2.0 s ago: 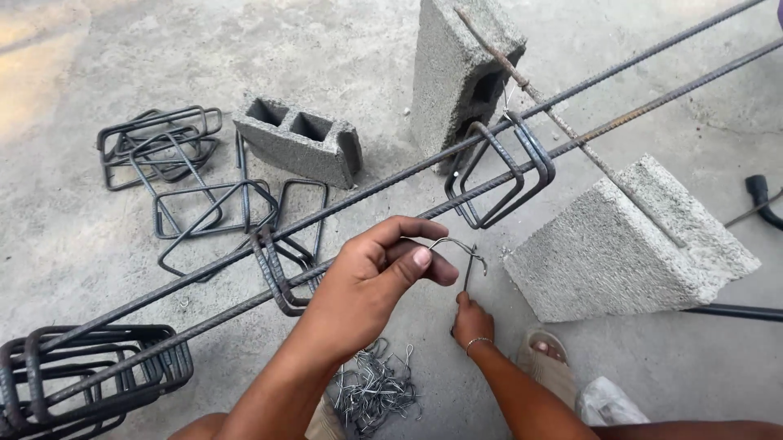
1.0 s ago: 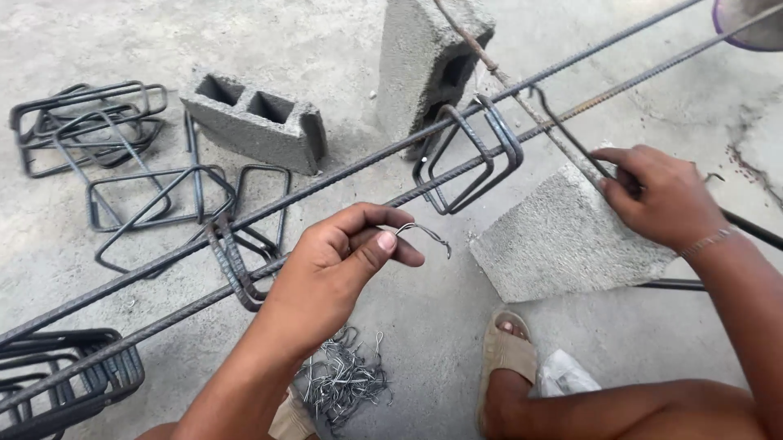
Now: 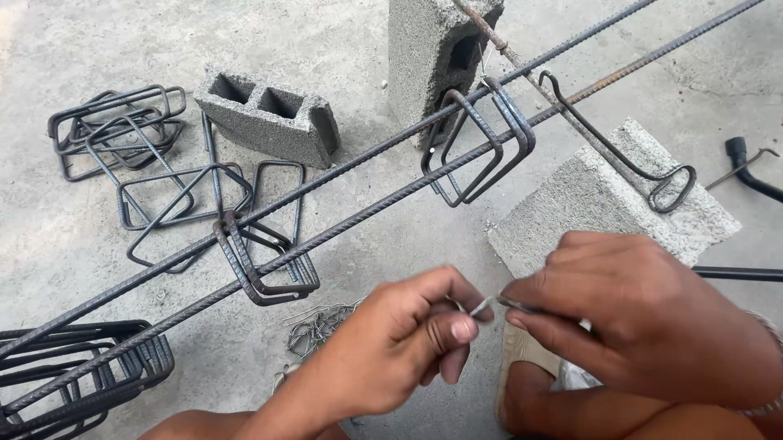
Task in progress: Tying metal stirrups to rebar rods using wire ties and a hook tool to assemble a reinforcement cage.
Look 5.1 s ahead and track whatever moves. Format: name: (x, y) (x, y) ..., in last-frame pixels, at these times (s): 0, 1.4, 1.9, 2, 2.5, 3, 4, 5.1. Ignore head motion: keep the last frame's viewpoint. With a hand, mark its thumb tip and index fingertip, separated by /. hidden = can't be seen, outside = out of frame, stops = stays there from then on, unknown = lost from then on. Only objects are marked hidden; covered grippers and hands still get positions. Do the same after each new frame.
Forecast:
bent wire tie: (492, 299) (471, 328) (456, 301) (453, 295) (461, 289) (457, 285) (513, 372) hidden
left hand: (473, 321)/(478, 330) (447, 337)/(448, 338) (432, 318)/(430, 310) (434, 311)/(427, 314) (452, 305)/(439, 317) (446, 289)/(437, 289) (508, 381)/(491, 409) (478, 304)/(471, 313)
right hand: (524, 325)/(519, 317) (476, 341)/(505, 349) (464, 295)/(478, 297) (464, 291)/(483, 290) (490, 288)/(478, 267) (474, 300)/(478, 282) (513, 395)/(572, 396) (503, 313)/(483, 301)

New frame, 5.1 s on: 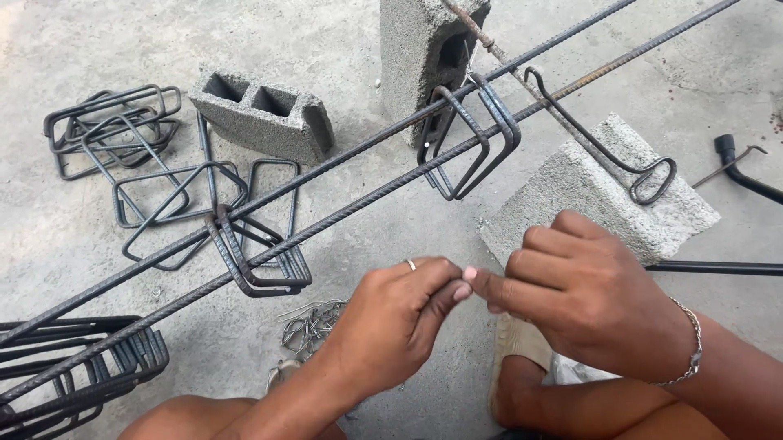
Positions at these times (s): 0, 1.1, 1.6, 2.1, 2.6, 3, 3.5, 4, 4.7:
bent wire tie: hidden (487, 243) (499, 250) (509, 273) (486, 239) (476, 263) (497, 286) (508, 250) (462, 262)
left hand: (466, 285)/(460, 295) (461, 266)/(474, 276) (472, 282)/(491, 281) (479, 319)/(496, 311) (461, 278)/(489, 293) (456, 260)/(485, 291) (486, 297)/(493, 338) (468, 289)/(484, 306) (430, 255)/(457, 292)
right hand: (492, 295)/(473, 283) (531, 217)/(498, 231) (546, 202)/(518, 231) (528, 211)/(513, 248) (531, 255)/(511, 166) (508, 237)/(479, 246) (500, 245)/(495, 284) (490, 255)/(479, 239) (465, 246)/(452, 226)

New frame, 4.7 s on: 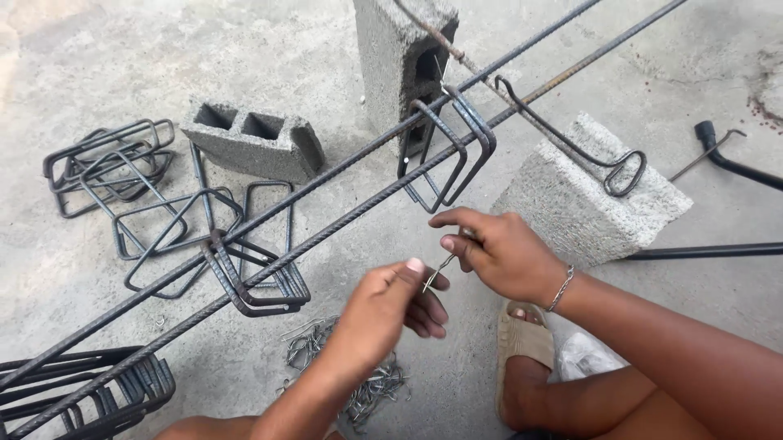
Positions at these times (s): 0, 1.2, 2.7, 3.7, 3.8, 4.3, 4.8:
metal hook tool with loop handle: (571, 147) (545, 145) (534, 179) (530, 179) (526, 183) (535, 184) (526, 210)
bent wire tie: (445, 262) hidden (449, 126) (452, 125) (448, 131) (454, 134) (451, 146)
rectangular steel stirrup: (433, 155) (433, 163) (429, 149) (428, 144) (429, 144) (426, 139) (434, 157)
left hand: (414, 257)/(443, 291) (423, 170)/(419, 167) (434, 178)/(438, 177) (435, 174)/(443, 172) (439, 168)/(446, 170) (458, 154)/(453, 151) (443, 121)/(443, 126)
right hand: (448, 246)/(434, 228) (559, 169)/(558, 144) (543, 200)/(520, 162) (542, 198)/(511, 165) (538, 199)/(504, 170) (564, 197)/(520, 171) (545, 255)/(512, 206)

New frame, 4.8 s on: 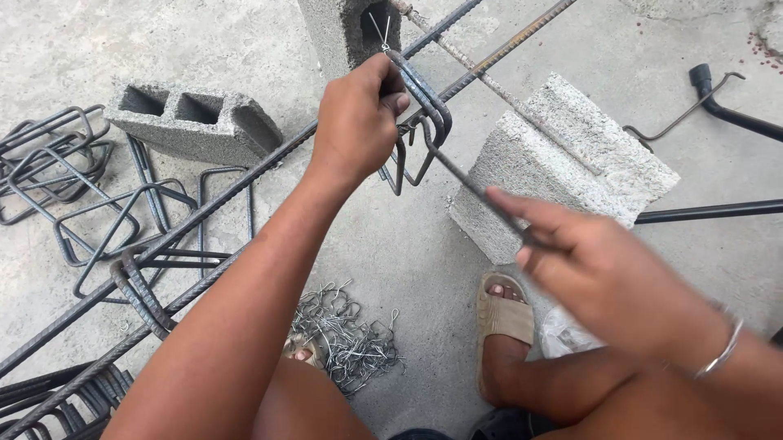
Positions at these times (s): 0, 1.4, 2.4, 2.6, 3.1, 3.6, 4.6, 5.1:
metal hook tool with loop handle: (495, 208) (430, 255) (489, 201) (482, 203) (483, 195) (486, 210) (494, 184) (504, 206)
bent wire tie: (411, 125) (379, 152) (395, 153) (399, 158) (401, 147) (403, 149) (406, 147) (402, 141)
rectangular steel stirrup: (389, 141) (370, 159) (373, 148) (376, 152) (380, 144) (376, 150) stops
left hand: (398, 94)/(398, 101) (368, 160)/(382, 120) (387, 153)/(408, 112) (386, 138)/(416, 108) (389, 135)/(415, 111) (399, 131)/(412, 119) (391, 133)/(417, 123) (356, 148)/(397, 100)
right hand: (523, 254)/(483, 196) (438, 317)/(458, 315) (556, 225)/(508, 204) (545, 233)/(498, 216) (538, 237)/(499, 208) (527, 256)/(499, 237) (548, 215)/(518, 190) (565, 254)/(506, 237)

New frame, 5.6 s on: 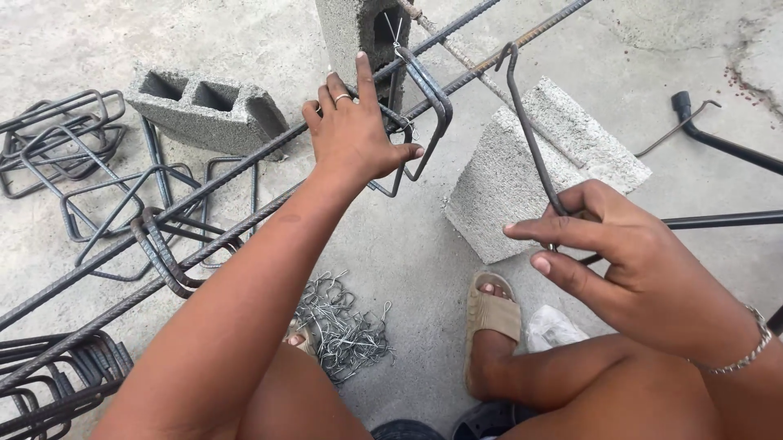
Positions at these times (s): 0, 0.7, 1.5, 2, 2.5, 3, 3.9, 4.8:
metal hook tool with loop handle: (541, 167) (516, 177) (474, 166) (506, 174) (495, 187) (575, 150) (461, 118) (438, 84)
rectangular steel stirrup: (388, 142) (401, 129) (393, 130) stops
left hand: (420, 148)/(359, 54) (413, 144)/(398, 43) (405, 152)/(390, 54) (379, 164)/(362, 72) (357, 153)/(349, 63) (302, 165)/(311, 131) (340, 163)/(349, 134) (310, 154)/(320, 127)
right hand: (538, 267)/(510, 239) (523, 281)/(493, 252) (510, 270)/(479, 182) (511, 210)/(500, 158) (527, 206)/(498, 192) (580, 172)/(563, 140) (492, 143)/(465, 112) (482, 111)/(457, 95)

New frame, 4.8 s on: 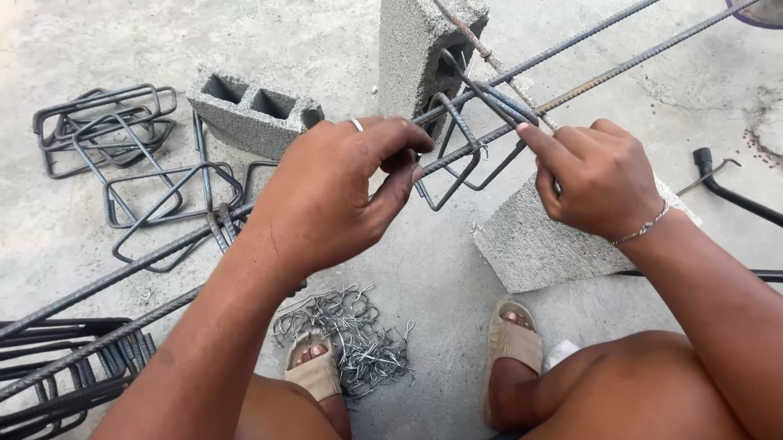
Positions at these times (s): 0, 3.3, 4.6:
metal hook tool with loop handle: (507, 117) hidden (682, 160)
bent wire tie: hidden (329, 350) (511, 215)
left hand: (409, 173)/(422, 150) (348, 382)/(338, 390) (546, 253)/(529, 244)
right hand: (546, 147)/(525, 130) (707, 154)/(686, 126) (549, 252)/(544, 238)

